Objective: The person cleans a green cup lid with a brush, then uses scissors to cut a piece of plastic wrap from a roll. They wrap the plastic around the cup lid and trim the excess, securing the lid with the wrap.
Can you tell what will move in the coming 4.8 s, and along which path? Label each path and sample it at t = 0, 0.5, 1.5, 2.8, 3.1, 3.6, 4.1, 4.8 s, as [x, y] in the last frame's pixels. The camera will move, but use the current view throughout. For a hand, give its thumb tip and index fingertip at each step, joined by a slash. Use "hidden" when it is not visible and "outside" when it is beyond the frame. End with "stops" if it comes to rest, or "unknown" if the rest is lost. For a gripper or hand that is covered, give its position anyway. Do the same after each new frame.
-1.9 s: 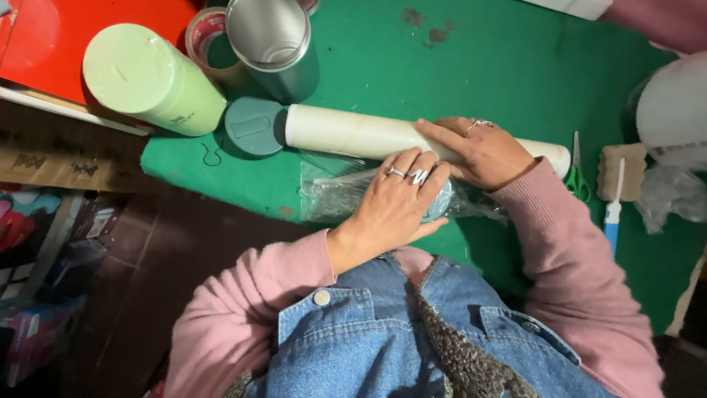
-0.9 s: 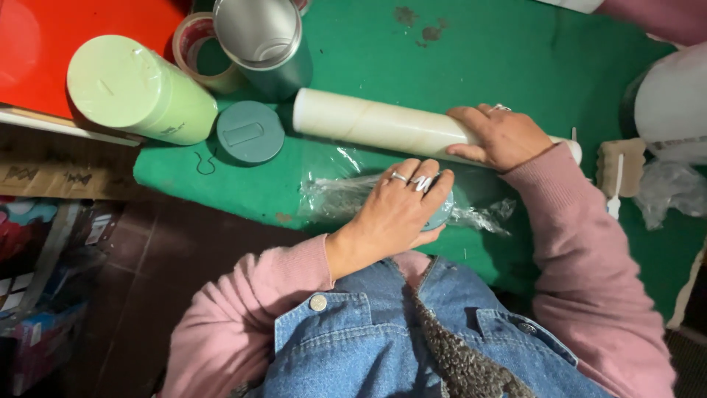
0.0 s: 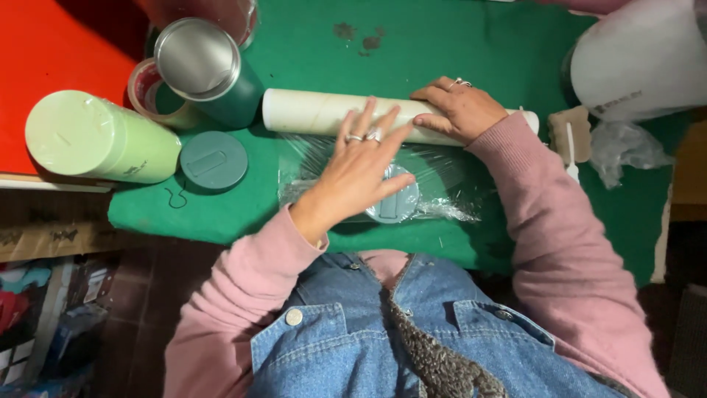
green-handled scissors: [497, 144] [497, 144] [562, 194] [501, 172] [484, 171] [446, 171] [410, 167] [372, 166]
clear plastic wrap piece: [409, 182] [409, 182] [409, 182] [409, 182] [409, 182] [409, 182] [364, 183] [368, 194]
left hand: [409, 179]/[404, 135] [414, 182]/[399, 122] [419, 188]/[405, 123] [415, 188]/[398, 118] [414, 190]/[396, 117] [413, 186]/[391, 115] [409, 208]/[385, 183] [395, 245]/[382, 198]
right hand: [417, 121]/[415, 97] [552, 163]/[554, 152] [543, 217]/[547, 198] [508, 190]/[505, 178] [488, 193]/[489, 178] [460, 188]/[468, 173] [437, 188]/[450, 171] [420, 190]/[430, 179]

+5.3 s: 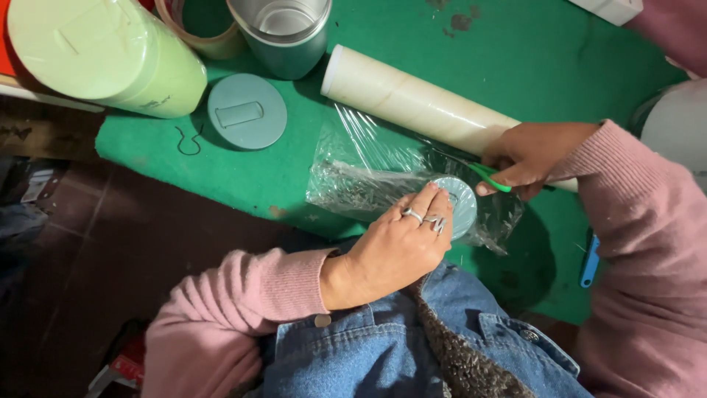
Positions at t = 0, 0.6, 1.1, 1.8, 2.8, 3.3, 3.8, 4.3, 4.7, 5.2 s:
green-handled scissors: [474, 167] [454, 161] [453, 158] [437, 149] [381, 139] [359, 119] [621, 172] [575, 246] stops
small green lidded cup: [451, 207] [448, 205] [450, 204] [452, 202] [453, 204] [453, 205] [451, 205] [441, 217] [442, 225] [434, 220]
clear plastic wrap piece: [403, 180] [400, 177] [401, 178] [400, 176] [402, 183] [402, 183] [414, 181] [417, 196] [395, 196] [394, 195]
left hand: [437, 235]/[438, 198] [431, 231]/[433, 196] [430, 234]/[430, 203] [432, 231]/[430, 199] [434, 230]/[431, 200] [435, 231]/[434, 201] [445, 248]/[443, 201] [442, 261]/[454, 219] [442, 266]/[456, 226] [439, 264]/[455, 225]
right hand: [473, 195]/[503, 188] [456, 180]/[476, 172] [453, 176]/[470, 173] [440, 169]/[460, 159] [387, 164]/[404, 147] [375, 148]/[372, 114] [592, 195]/[631, 198] [552, 236]/[563, 215] [475, 202]/[486, 170] [473, 221]/[475, 211]

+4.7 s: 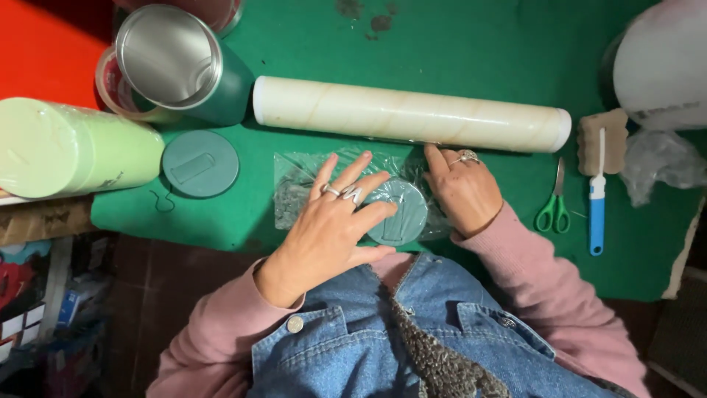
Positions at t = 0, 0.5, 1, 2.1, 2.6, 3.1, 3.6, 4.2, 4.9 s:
small green lidded cup: [397, 212] [394, 211] [383, 210] [379, 214] [376, 201] stops
clear plastic wrap piece: [370, 193] [365, 197] [351, 195] [338, 207] [330, 200] [318, 192] [318, 197] stops
left hand: [389, 253]/[389, 211] [386, 252]/[387, 211] [379, 248]/[374, 207] [336, 182]/[351, 183] [304, 199]/[303, 185] [246, 177]/[251, 172] [277, 210]/[262, 159] [267, 225]/[276, 178] [257, 185]/[251, 148]
right hand: [427, 181]/[428, 147] [426, 200]/[426, 190] [382, 260]/[400, 144] [374, 248]/[379, 177] [372, 230]/[377, 168] stops

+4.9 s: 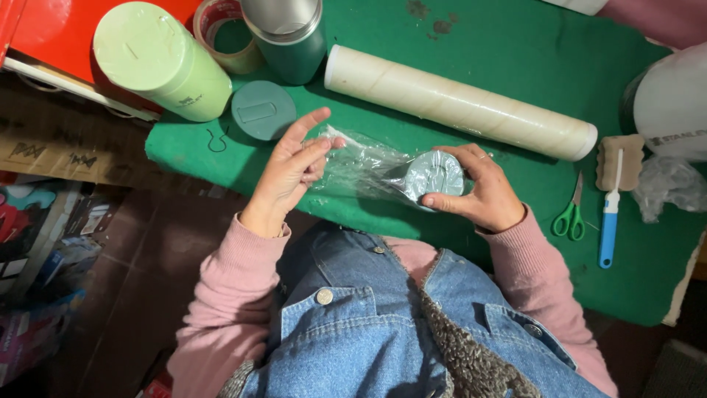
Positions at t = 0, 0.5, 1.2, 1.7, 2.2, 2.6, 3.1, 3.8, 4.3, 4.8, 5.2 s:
small green lidded cup: [432, 180] [433, 180] [436, 180] [432, 172] [430, 175] [425, 165] [408, 179] [403, 191] [398, 263] [404, 272] [410, 278]
clear plastic wrap piece: [376, 168] [377, 169] [391, 169] [383, 153] [416, 170] [419, 170] [413, 184] [409, 194] [428, 230] [405, 243] [412, 253]
left hand: [327, 146]/[327, 113] [360, 203]/[339, 128] [379, 212]/[368, 122] [425, 219]/[434, 122] [394, 174]/[419, 141] [387, 166]/[403, 159] [386, 187]/[400, 182] [390, 191]/[404, 177] [404, 227]/[420, 210] [392, 223]/[388, 218] [394, 220]/[394, 219]
right hand: [426, 205]/[436, 152] [427, 205]/[437, 151] [428, 204]/[439, 151] [428, 197]/[440, 142] [464, 193]/[456, 161] [457, 176]/[454, 170] [460, 201]/[455, 203] [442, 190]/[453, 181] [439, 226]/[459, 232] [452, 253]/[424, 224] [487, 314]/[412, 199]

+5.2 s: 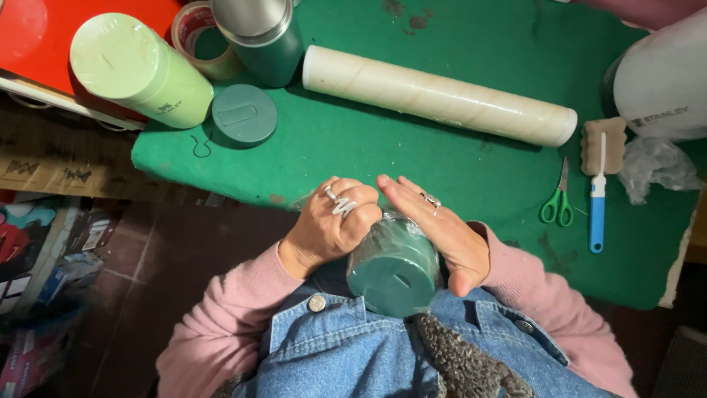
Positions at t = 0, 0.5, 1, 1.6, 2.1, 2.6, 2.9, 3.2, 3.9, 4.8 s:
small green lidded cup: [393, 268] [395, 265] [409, 250] [429, 214] [432, 221] [451, 203] [442, 207] [452, 208] [405, 187] [399, 193]
clear plastic wrap piece: [393, 243] [395, 252] [398, 242] [399, 205] [398, 214] [403, 195] [407, 201] [405, 200] [371, 168] [393, 195]
left hand: [375, 213]/[373, 212] [384, 215]/[380, 209] [381, 221]/[385, 212] [374, 205]/[385, 186] [357, 217]/[364, 205] [358, 198]/[352, 147] [366, 196]/[360, 181] [304, 132]/[288, 133] [400, 208]/[388, 154] [397, 193]/[411, 164]
right hand: [467, 295]/[390, 191] [413, 207]/[372, 134] [470, 199]/[419, 157] [437, 256]/[423, 185] [452, 260]/[426, 184] [466, 241]/[442, 170] [455, 248]/[437, 178] [460, 248]/[445, 179] [410, 230]/[434, 146] [409, 221]/[403, 201]

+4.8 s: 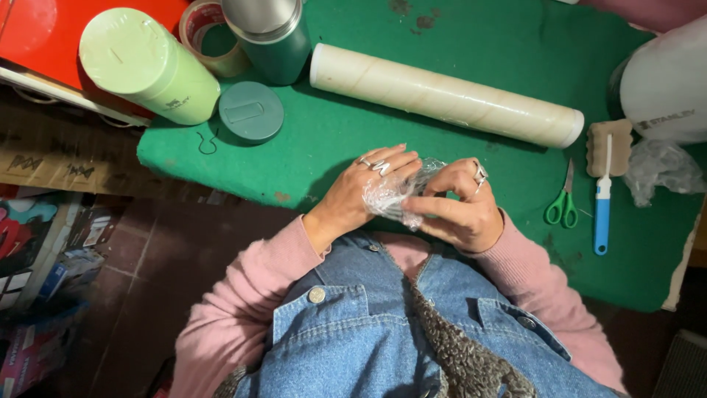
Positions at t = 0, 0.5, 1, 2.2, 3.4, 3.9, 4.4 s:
clear plastic wrap piece: [398, 195] [405, 187] [393, 195] [420, 190] [429, 184] [431, 194] [431, 189]
right hand: [414, 221]/[409, 200] [440, 205]/[440, 191] [411, 199]/[414, 189] [455, 199]/[463, 167] [455, 197]/[469, 187] [415, 193]/[425, 159] [423, 172]/[422, 162]

